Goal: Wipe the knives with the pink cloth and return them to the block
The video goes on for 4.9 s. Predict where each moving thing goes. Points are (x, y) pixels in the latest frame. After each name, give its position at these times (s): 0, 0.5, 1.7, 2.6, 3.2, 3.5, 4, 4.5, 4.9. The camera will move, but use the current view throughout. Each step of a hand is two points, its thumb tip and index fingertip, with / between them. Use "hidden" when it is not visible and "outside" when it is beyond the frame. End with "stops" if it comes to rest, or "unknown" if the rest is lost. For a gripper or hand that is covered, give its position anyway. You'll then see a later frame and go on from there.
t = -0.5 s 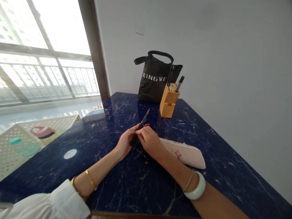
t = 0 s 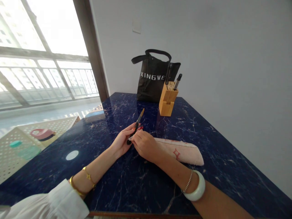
small black-handled knife: (137, 125) (139, 125) (135, 123) (193, 86) (197, 72) (193, 69) (179, 81) stops
pink patterned cloth: (177, 151) (178, 151) (177, 151) (164, 149) stops
left hand: (136, 131)/(139, 123) (140, 138)/(139, 124) (133, 128)/(134, 122) (137, 131)/(142, 130) (136, 134)/(142, 134) (137, 134)/(142, 134) (131, 127)/(135, 127) (137, 136)/(139, 134) (134, 145)/(139, 135)
right hand: (133, 141)/(133, 142) (139, 134)/(139, 136) (130, 146)/(128, 142) (208, 72)/(207, 77) (212, 54)/(209, 63) (199, 54)/(199, 59) (192, 79)/(191, 81) (195, 150)/(197, 153) (194, 145)/(196, 147)

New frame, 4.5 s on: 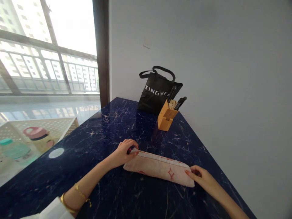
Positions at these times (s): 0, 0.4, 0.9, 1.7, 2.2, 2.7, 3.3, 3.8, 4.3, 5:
pink patterned cloth: (159, 168) (161, 167) (166, 164) (158, 161) (154, 163) (152, 164) (154, 164) (162, 162) (178, 140) (178, 139)
wooden knife block: (167, 116) (167, 116) (167, 116) (167, 116) (167, 116) (167, 116) (169, 115) (176, 117) stops
left hand: (137, 152)/(138, 150) (134, 161)/(139, 152) (143, 157)/(147, 148) (143, 181)/(152, 171) (129, 177)/(135, 173) (139, 177)/(148, 171) (138, 184)/(148, 172) (144, 178)/(158, 168) (174, 150)/(174, 145) (137, 143)/(141, 136)
right hand: (188, 172)/(189, 174) (187, 166)/(189, 168) (192, 162)/(194, 158) (153, 156)/(148, 147) (141, 170)/(141, 152) (168, 175)/(157, 168) (160, 125)/(176, 121) (168, 126)/(181, 122) (195, 136)/(203, 133) (153, 143)/(155, 135)

